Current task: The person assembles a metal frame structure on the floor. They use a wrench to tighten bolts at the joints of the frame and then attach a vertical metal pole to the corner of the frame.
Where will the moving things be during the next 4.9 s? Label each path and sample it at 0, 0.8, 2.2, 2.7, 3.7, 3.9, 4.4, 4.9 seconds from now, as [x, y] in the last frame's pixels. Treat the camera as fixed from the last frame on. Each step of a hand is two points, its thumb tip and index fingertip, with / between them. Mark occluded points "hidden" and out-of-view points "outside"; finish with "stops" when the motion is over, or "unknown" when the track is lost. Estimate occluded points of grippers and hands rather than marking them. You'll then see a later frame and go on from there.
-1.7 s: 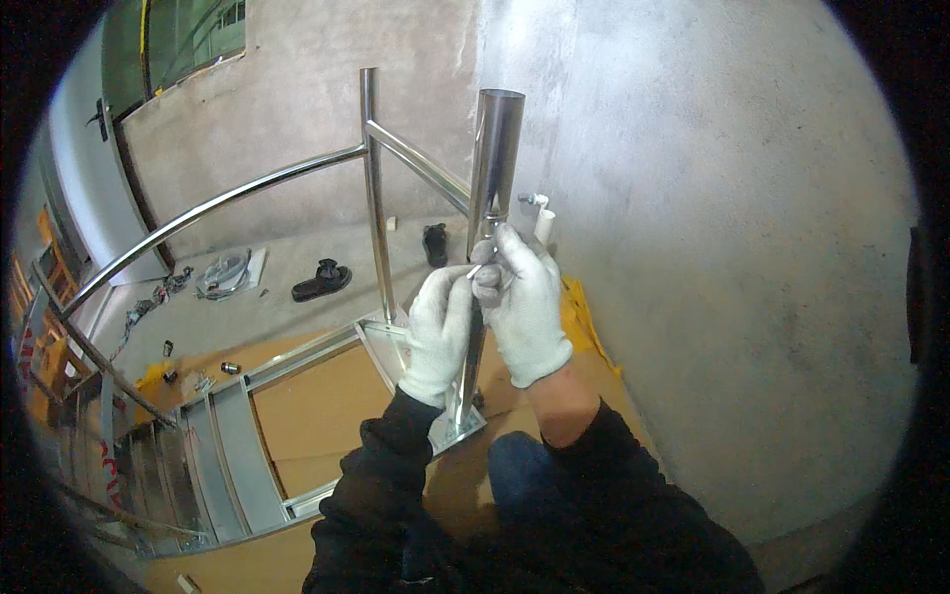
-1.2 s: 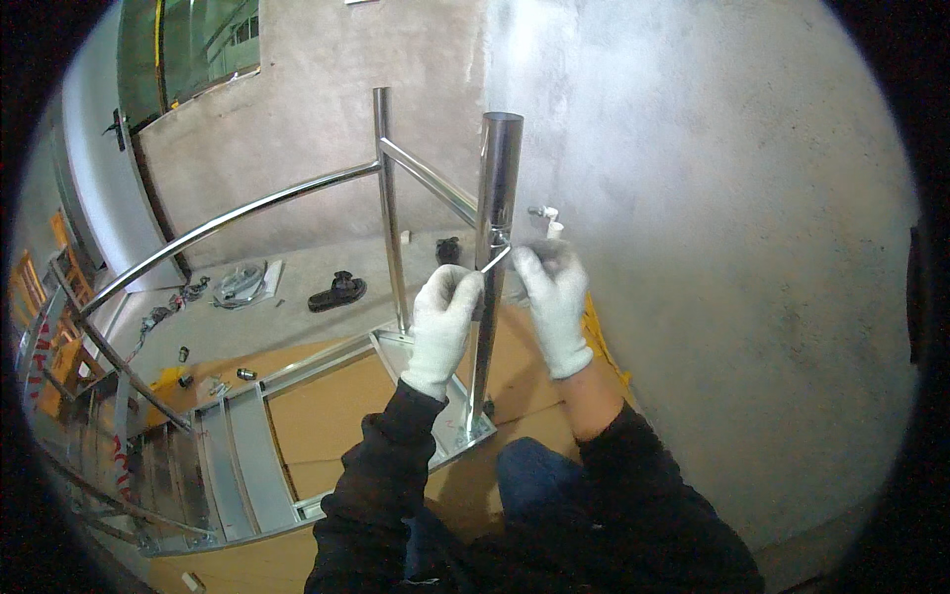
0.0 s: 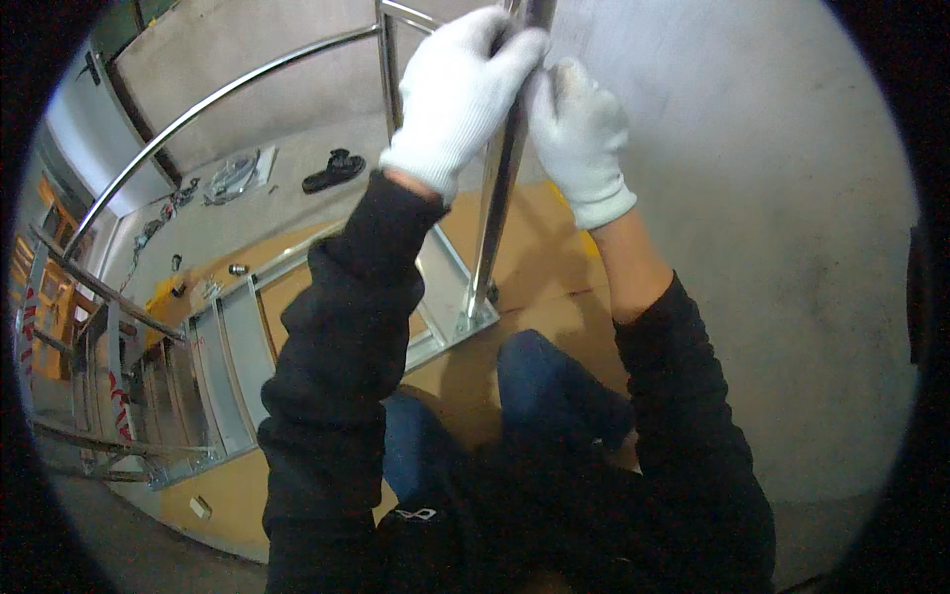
small silver hex wrench: hidden hidden hidden hidden [552, 98] [539, 99] [532, 95] [528, 85]
left hand: [541, 46]/[520, 54] [569, 59]/[548, 53] [387, 207]/[386, 212] [466, 179]/[466, 172] [521, 156]/[525, 163] [511, 164]/[516, 170] [495, 173]/[502, 179] [491, 173]/[499, 178]
right hand: [532, 72]/[547, 86] [546, 121]/[566, 112] [533, 105]/[548, 109] [545, 84]/[530, 95] [553, 107]/[546, 110] [543, 107]/[546, 104] [545, 105]/[554, 103] [524, 91]/[543, 102]

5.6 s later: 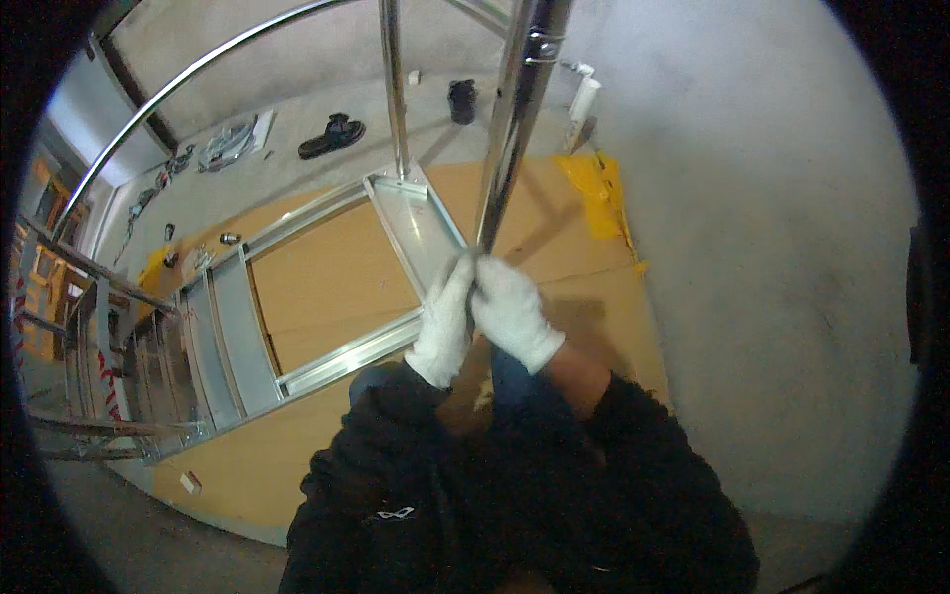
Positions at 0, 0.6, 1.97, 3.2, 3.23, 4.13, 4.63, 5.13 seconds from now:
left hand: [464, 262]/[479, 251] [423, 359]/[436, 360] unknown
right hand: [468, 286]/[472, 272] [502, 284]/[511, 276] unknown

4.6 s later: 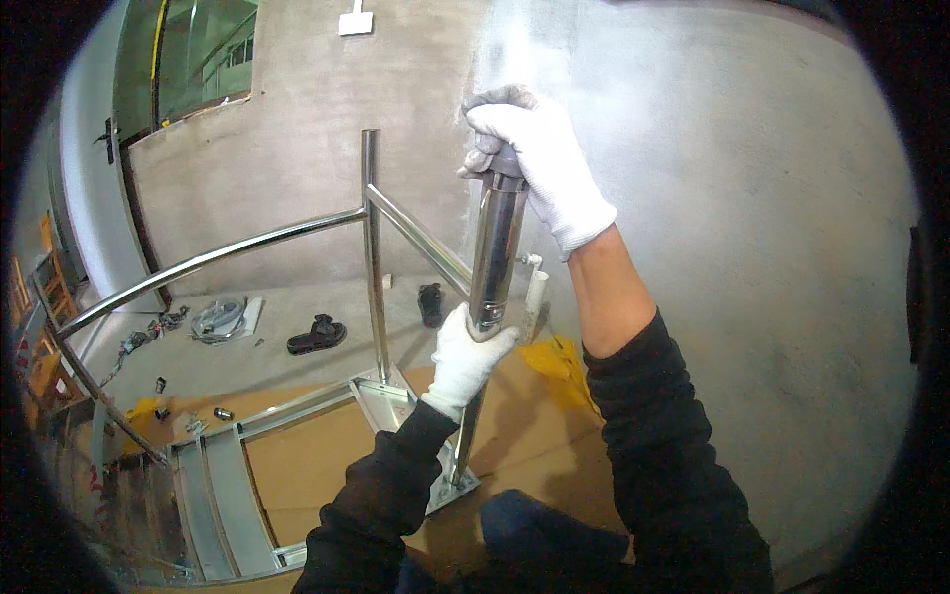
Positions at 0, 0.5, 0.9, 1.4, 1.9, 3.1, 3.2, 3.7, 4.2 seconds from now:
left hand: [509, 335]/[490, 322] [509, 339]/[494, 317] [507, 338]/[491, 317] [511, 343]/[494, 323] [512, 344]/[495, 325] [511, 340]/[492, 319] [511, 341]/[493, 319] [505, 350]/[488, 330] [507, 358]/[493, 333]
right hand: [474, 114]/[469, 109] [468, 30]/[458, 25] outside [476, 136]/[481, 127] [475, 136]/[485, 123] [418, 139]/[424, 100] [432, 90]/[433, 78] [467, 131]/[478, 131] [478, 145]/[473, 134]

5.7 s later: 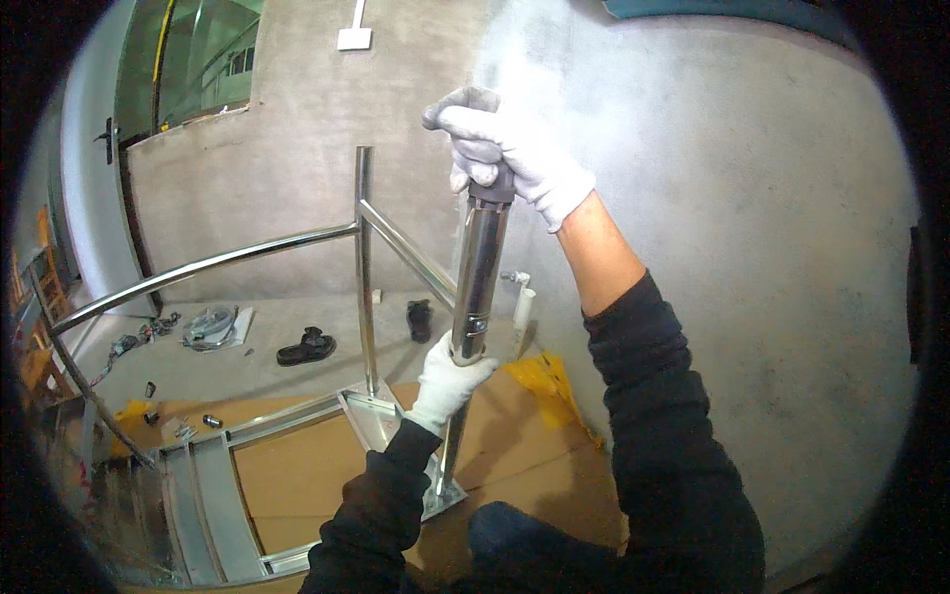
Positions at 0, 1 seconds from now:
right hand: [448, 116]/[432, 121] [394, 179]/[392, 139]

